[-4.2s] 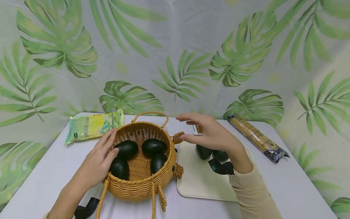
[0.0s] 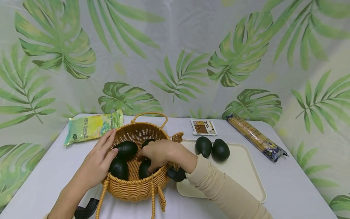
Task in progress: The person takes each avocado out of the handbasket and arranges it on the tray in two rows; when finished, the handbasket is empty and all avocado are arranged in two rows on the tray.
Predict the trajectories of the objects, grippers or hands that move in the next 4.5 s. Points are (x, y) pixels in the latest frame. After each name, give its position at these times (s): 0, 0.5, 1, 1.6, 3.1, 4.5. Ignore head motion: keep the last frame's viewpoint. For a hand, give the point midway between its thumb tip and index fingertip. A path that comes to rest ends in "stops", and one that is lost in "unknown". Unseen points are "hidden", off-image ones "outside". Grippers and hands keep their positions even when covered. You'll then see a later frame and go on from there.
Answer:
dark green avocado: (145, 169) (142, 171) (142, 171) (142, 171) (140, 173) (136, 168)
right hand: (146, 167) (143, 169) (143, 173) (143, 174) (141, 176) (137, 166)

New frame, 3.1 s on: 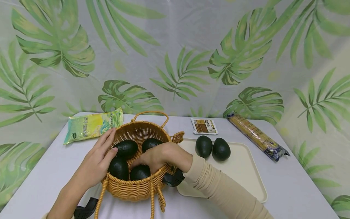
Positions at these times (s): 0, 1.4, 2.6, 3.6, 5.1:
dark green avocado: (140, 173) (136, 167) (142, 153) (157, 148) (194, 140)
right hand: (141, 176) (137, 165) (144, 150) (162, 147) (198, 139)

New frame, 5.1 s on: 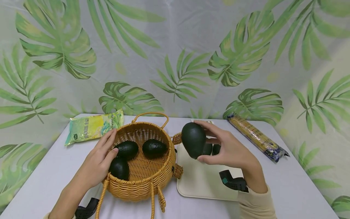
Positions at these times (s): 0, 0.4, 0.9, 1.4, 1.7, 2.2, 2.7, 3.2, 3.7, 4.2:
dark green avocado: (194, 140) (205, 136) (216, 132) (224, 132) (229, 132) (233, 136) (236, 141) (237, 144) (237, 148) (238, 150)
right hand: (198, 139) (210, 135) (220, 132) (228, 131) (232, 132) (235, 134) (237, 138) (238, 141) (238, 147) (237, 146)

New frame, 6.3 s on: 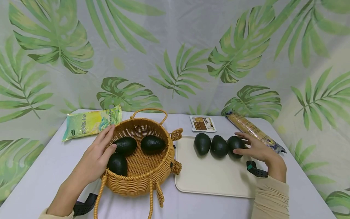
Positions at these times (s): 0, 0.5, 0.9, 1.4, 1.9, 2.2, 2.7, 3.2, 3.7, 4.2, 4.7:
right hand: (235, 140) (237, 129) (232, 123) (210, 118) (188, 117) (174, 119) (157, 124) (143, 125) (131, 133) (123, 141) (123, 143)

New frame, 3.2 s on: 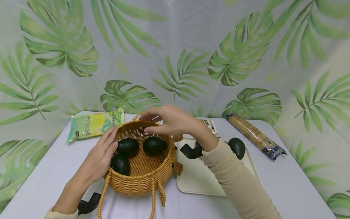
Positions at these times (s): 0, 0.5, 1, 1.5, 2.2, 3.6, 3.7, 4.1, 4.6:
dark green avocado: (127, 147) (127, 147) (127, 147) (126, 149) (128, 147) (137, 156) stops
right hand: (145, 126) (134, 134) (126, 142) (126, 143) (126, 148) (136, 158) stops

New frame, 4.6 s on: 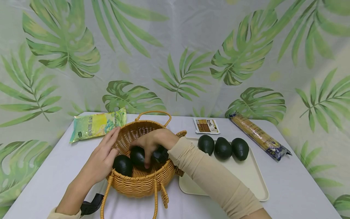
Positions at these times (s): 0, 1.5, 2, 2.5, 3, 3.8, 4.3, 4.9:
dark green avocado: (139, 156) (136, 149) (139, 148) (143, 149) (146, 149) (153, 147) (167, 145) (182, 146)
right hand: (139, 157) (136, 148) (139, 147) (141, 148) (146, 148) (153, 146) (169, 144) (184, 145)

